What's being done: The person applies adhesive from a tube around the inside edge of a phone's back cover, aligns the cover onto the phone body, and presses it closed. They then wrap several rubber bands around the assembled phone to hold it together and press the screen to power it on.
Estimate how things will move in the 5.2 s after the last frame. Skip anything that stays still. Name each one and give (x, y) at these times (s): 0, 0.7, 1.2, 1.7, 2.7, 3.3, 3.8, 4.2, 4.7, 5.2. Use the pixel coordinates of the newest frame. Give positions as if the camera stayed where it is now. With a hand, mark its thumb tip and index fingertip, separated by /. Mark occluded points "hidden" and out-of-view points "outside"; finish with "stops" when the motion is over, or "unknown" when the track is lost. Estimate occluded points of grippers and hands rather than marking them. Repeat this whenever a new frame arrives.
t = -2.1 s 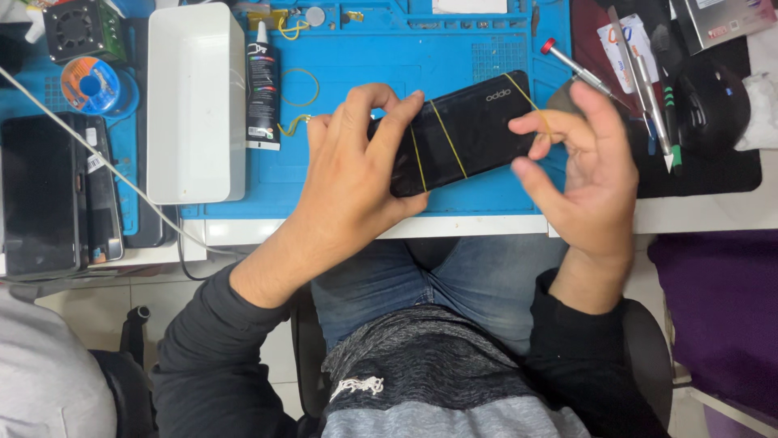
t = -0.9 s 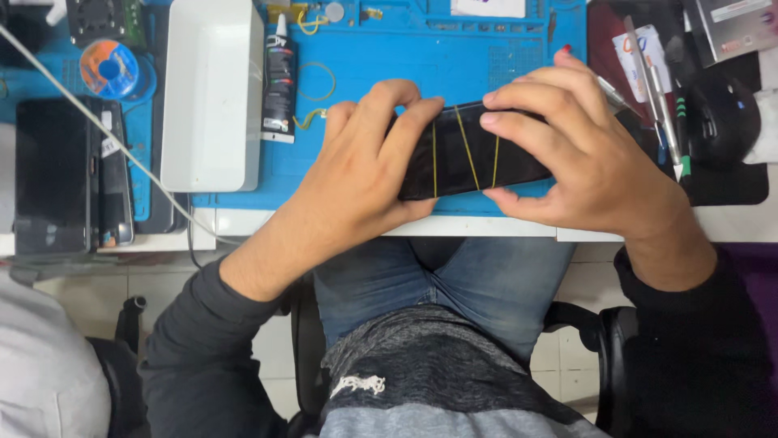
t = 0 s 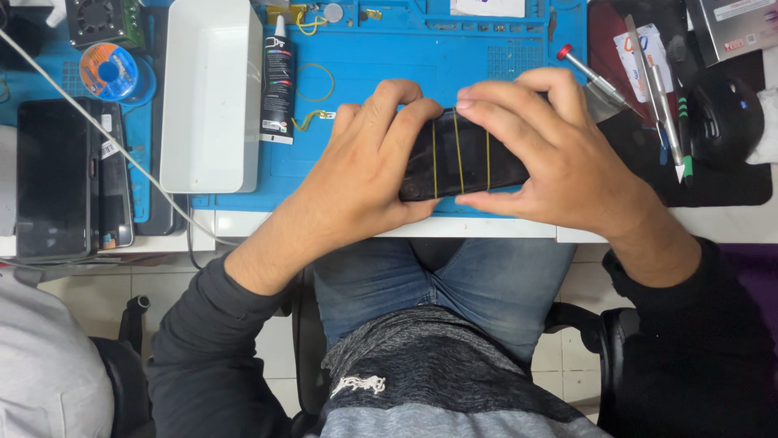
black Oppo smartphone: (464, 151) (462, 94) (460, 107) (463, 105) (461, 126) (451, 127) (449, 129) (453, 127) (447, 124) (430, 86)
yellow rubber band: (459, 151) (465, 94) (460, 107) (467, 105) (465, 128) (455, 128) (457, 129) (457, 127) (456, 124) (426, 93)
left hand: (429, 204)/(439, 105) (433, 151)/(446, 35) (438, 161)/(446, 50) (437, 153)/(438, 58) (436, 171)/(454, 76) (430, 174)/(452, 84) (434, 174)/(439, 82) (440, 174)/(451, 84) (438, 169)/(447, 84) (437, 128)/(438, 35)
right hand: (466, 199)/(462, 107) (475, 149)/(492, 33) (467, 160)/(488, 58) (470, 154)/(512, 68) (466, 173)/(464, 96) (459, 177)/(460, 88) (467, 172)/(463, 94) (477, 173)/(468, 91) (482, 171)/(482, 76) (468, 116)/(469, 37)

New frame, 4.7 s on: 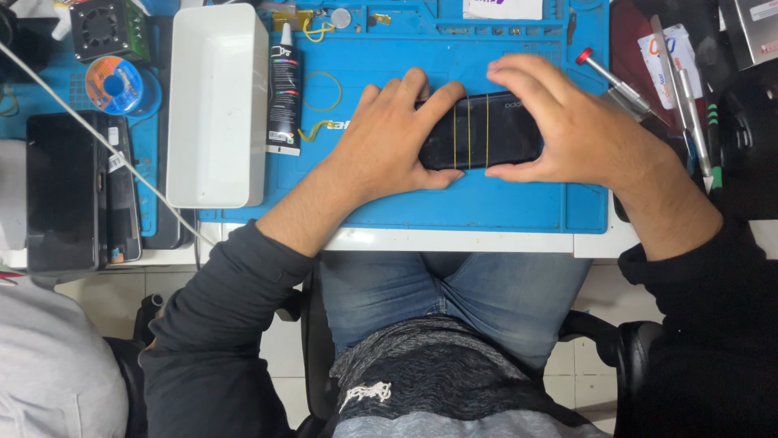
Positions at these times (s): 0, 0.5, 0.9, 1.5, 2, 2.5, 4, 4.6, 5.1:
black Oppo smartphone: (459, 133) (442, 96) (314, 37) (460, 59) (482, 46) (477, 81) (455, 163) (446, 249) (446, 157)
yellow rubber band: (469, 133) (438, 104) (449, 90) (465, 70) (483, 65) (481, 94) (443, 170) (442, 246) (441, 168)
yellow rubber band: (321, 91) (321, 91) hidden hidden hidden hidden (540, 163) (555, 203) (499, 140)
left hand: (450, 179)/(459, 92) (449, 139)/(451, 44) outside (471, 34)/outside (485, 99)/outside (458, 80)/(527, 36) (459, 217)/(456, 90) (431, 290)/(486, 233) (462, 199)/(480, 84)
right hand: (496, 181)/(497, 83) (482, 127)/(484, 44) (325, 112)/(311, 76) (526, 28)/(504, 12) (587, 22)/outside outside (692, 258)/(601, 215) (766, 163)/(539, 165) (526, 194)/(519, 178)

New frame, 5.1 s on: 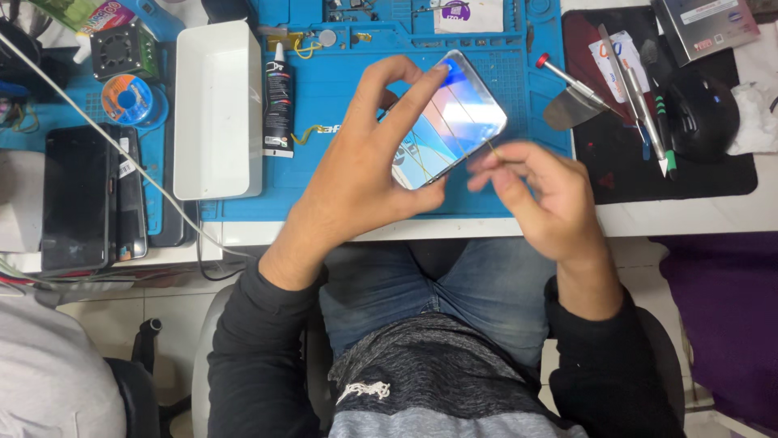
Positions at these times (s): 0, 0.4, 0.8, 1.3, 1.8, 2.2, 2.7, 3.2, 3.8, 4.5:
black Oppo smartphone: (419, 144) (435, 187) (430, 164) (412, 157) (421, 143) (420, 220) (396, 145) (413, 146) (432, 148) (420, 149)
yellow rubber band: (416, 153) (426, 197) (414, 183) (417, 163) (418, 145) (411, 222) hidden hidden (425, 168) (418, 158)
yellow rubber band: (468, 131) (470, 174) (501, 173) (468, 140) (468, 134) (467, 214) (446, 130) (469, 130) (461, 130) (426, 128)
left hand: (437, 182)/(442, 76) (437, 251)/(461, 132) (406, 230)/(458, 111) (426, 195)/(451, 103) (436, 184)/(437, 91) (410, 265)/(473, 199) (413, 181)/(441, 103) (423, 186)/(465, 116) (460, 190)/(434, 80) (390, 98)/(399, 90)
right hand: (496, 179)/(490, 165) (534, 186)/(520, 176) (733, 202)/(601, 204) (504, 196)/(486, 182) (641, 236)/(556, 232) (646, 114)/(491, 155) (493, 182)/(494, 106) (505, 146)/(520, 90) (501, 143)/(506, 106) (472, 126)/(463, 108)

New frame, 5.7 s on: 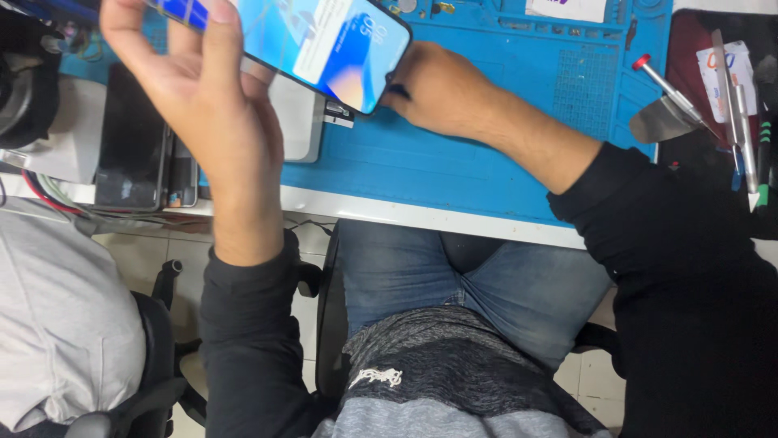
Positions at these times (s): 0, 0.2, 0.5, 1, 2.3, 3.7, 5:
black Oppo smartphone: (286, 30) (321, 28) (407, 51) (480, 9) (555, 25) (580, 132) (494, 216)
yellow rubber band: hidden hidden (408, 47) (479, 4) (526, 49) (527, 171) (466, 210)
yellow rubber band: (188, 10) (241, 2) (351, 15) outside hidden hidden hidden
yellow rubber band: hidden (437, 98) (583, 47) outside hidden (619, 150) (639, 169)
left hand: (223, 14)/outside (270, 29)/(210, 5) (359, 45)/(316, 16) (427, 11)/outside (529, 81)/outside (561, 207)/(621, 96) (482, 256)/(541, 206)
right hand: (385, 101)/(384, 87) (447, 85)/(444, 72) (581, 8)/outside outside outside (662, 194)/(659, 51) outside/(584, 140)

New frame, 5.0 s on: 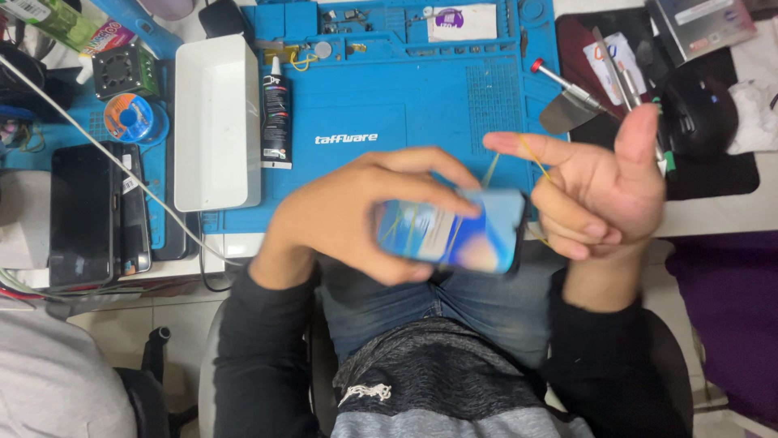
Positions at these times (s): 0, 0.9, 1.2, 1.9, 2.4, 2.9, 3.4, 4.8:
black Oppo smartphone: (419, 226) (414, 131) (417, 151) (401, 122) (439, 165) (425, 156) (438, 148) (408, 102)
yellow rubber band: (393, 225) hidden hidden hidden (417, 185) (401, 177) (417, 171) (421, 129)
yellow rubber band: (511, 164) (461, 125) (463, 109) (455, 119) (464, 149) (464, 147) (462, 135) (390, 68)
left hand: (417, 264)/(457, 209) (427, 168)/(413, 76) (421, 187)/(440, 102) (412, 160)/(397, 69) (456, 213)/(449, 112) (434, 199)/(431, 102) (462, 192)/(429, 89) (361, 119)/(359, 72)
right hand: (659, 106)/(487, 144) (477, 149)/(503, 127) (496, 100)/(495, 60) (475, 144)/(499, 110) (465, 165)/(487, 123) (546, 181)/(516, 171) (494, 191)/(495, 158) (496, 128)/(462, 127)

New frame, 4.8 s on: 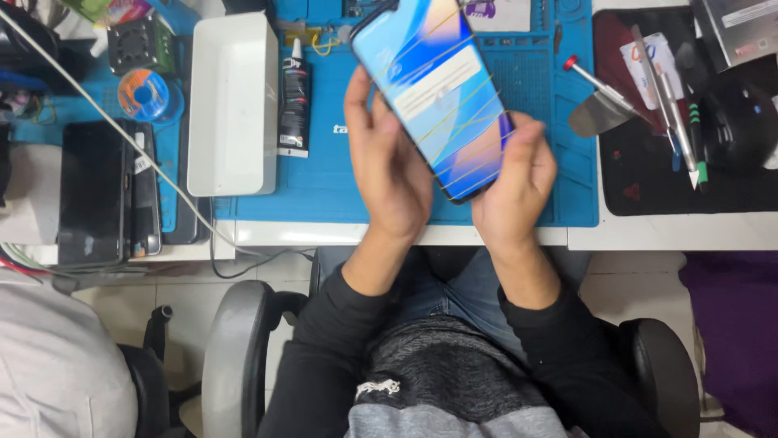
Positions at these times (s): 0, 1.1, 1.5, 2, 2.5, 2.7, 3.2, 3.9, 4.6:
black Oppo smartphone: (435, 95) (426, 124) (469, 185) (425, 117) (480, 162) (483, 173) (476, 178) (475, 140) (470, 170)
yellow rubber band: (447, 124) (444, 161) (460, 221) (431, 147) (472, 199) (474, 209) (462, 209) (460, 209) (456, 209)
yellow rubber band: (472, 163) (466, 196) (455, 250) (441, 192) (466, 236) (468, 242) (456, 239) hidden hidden
yellow rubber band: (419, 58) (409, 104) (474, 155) (418, 75) (482, 133) (486, 143) (485, 142) (476, 142) (479, 133)
left hand: (388, 112)/(387, 60) (355, 141)/(459, 95) (412, 138)/(506, 149) (350, 79)/(450, 65) (413, 122)/(497, 127) (418, 134)/(490, 130) (430, 134)/(505, 135) (462, 161)/(478, 112) (456, 146)/(478, 98)
right hand: (525, 128)/(488, 124) (563, 117)/(516, 103) (540, 140)/(542, 74) (481, 196)/(490, 156) (533, 152)/(547, 116) (530, 169)/(545, 132) (521, 163)/(550, 95) (488, 157)/(486, 130) (479, 130)/(485, 123)

